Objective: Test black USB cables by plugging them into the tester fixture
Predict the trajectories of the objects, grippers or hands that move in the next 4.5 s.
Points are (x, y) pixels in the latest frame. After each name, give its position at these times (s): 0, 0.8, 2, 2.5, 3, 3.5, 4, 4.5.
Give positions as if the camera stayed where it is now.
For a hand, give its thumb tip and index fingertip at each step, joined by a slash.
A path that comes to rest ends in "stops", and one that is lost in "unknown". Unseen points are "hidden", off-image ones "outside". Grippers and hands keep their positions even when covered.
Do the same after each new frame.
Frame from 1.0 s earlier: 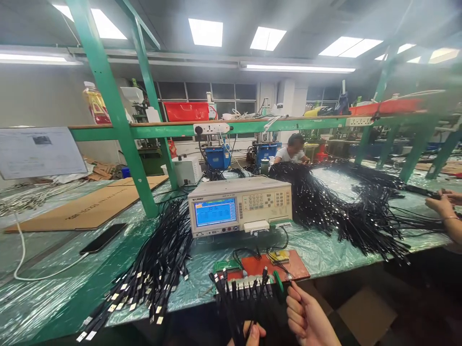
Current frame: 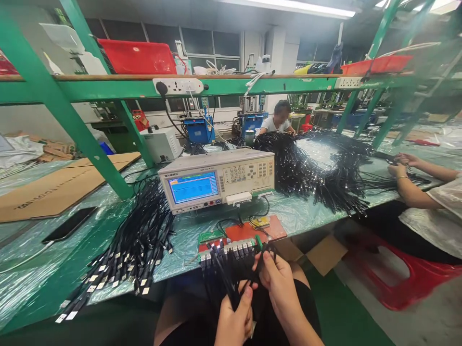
bunch of black USB cables: (231, 284) (228, 280) (234, 286) (233, 287) (232, 285) (241, 281) (227, 282) (234, 276)
left hand: (250, 287)/(255, 286) (236, 281)/(249, 291) (248, 283)/(256, 293) (249, 284)/(256, 295) (245, 283)/(252, 295) unknown
right hand: (266, 252)/(256, 258) (273, 243)/(269, 255) unknown

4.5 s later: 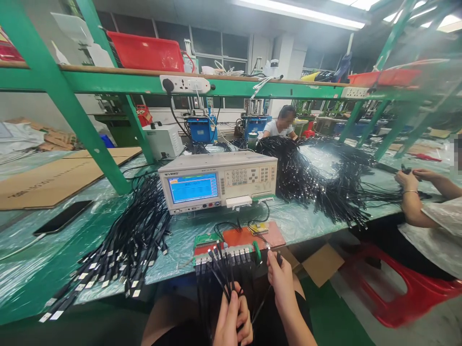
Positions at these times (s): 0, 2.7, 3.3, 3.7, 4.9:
bunch of black USB cables: (230, 284) hidden (241, 281) (237, 281) (236, 281)

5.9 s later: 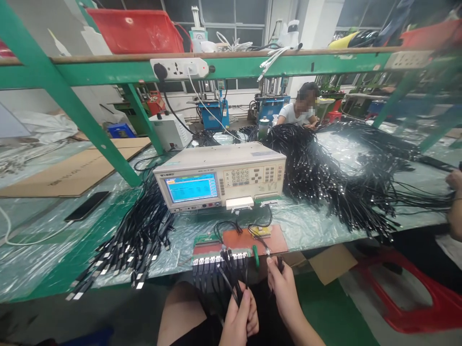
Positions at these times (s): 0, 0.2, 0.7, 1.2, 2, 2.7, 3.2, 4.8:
left hand: (245, 291)/(248, 298) (248, 292)/(251, 299) (247, 299)/(251, 306) (258, 295)/(263, 299) (247, 297)/(257, 300) (235, 295)/(245, 294) (240, 295)/(251, 304) (260, 304)/(267, 310)

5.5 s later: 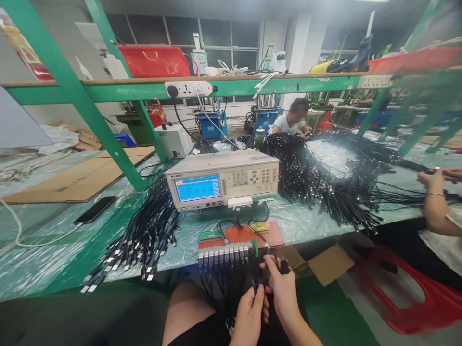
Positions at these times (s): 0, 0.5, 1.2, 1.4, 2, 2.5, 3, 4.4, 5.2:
bunch of black USB cables: (244, 276) (240, 277) (238, 280) (239, 279) (241, 282) (240, 286) (233, 289) (236, 281) (238, 288)
left hand: (263, 287)/(269, 297) (257, 290)/(265, 303) (251, 289)/(260, 302) (251, 291)/(256, 283) (257, 295)/(265, 305) (257, 295)/(264, 306) (243, 292)/(253, 291) (254, 285)/(259, 287) (255, 303)/(257, 305)
right hand: (268, 257)/(266, 262) (270, 254)/(268, 264) (267, 251)/(265, 262) (267, 250)/(265, 261) (266, 252)/(263, 260) (263, 262)/(267, 272) (272, 254)/(265, 261) (268, 248)/(266, 262) (268, 251)/(266, 262)

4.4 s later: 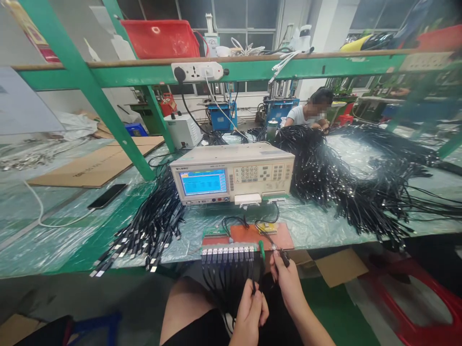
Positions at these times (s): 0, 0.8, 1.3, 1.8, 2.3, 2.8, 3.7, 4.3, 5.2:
left hand: (259, 289)/(264, 291) (259, 310)/(260, 309) (261, 306)/(261, 310) (258, 291)/(260, 300) (248, 290)/(251, 302) (253, 290)/(254, 304) (252, 292)/(258, 300) (252, 301)/(257, 302) (266, 298)/(271, 297)
right hand: (275, 251)/(272, 265) (276, 254)/(273, 265) (274, 259)/(275, 271) (274, 264)/(271, 270) (272, 255)/(274, 266) (273, 255)/(274, 266) (272, 251)/(271, 262) (274, 254)/(271, 261) (269, 270)/(268, 275)

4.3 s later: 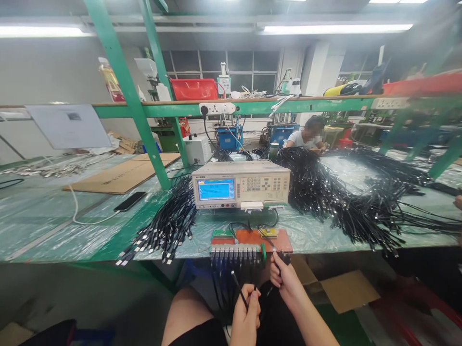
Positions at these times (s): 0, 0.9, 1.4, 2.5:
left hand: (254, 291)/(259, 298) (266, 289)/(272, 294) (252, 290)/(261, 299) (252, 291)/(259, 306)
right hand: (274, 252)/(271, 261) (269, 263)/(269, 272) (276, 254)/(277, 269) (276, 256)/(274, 267)

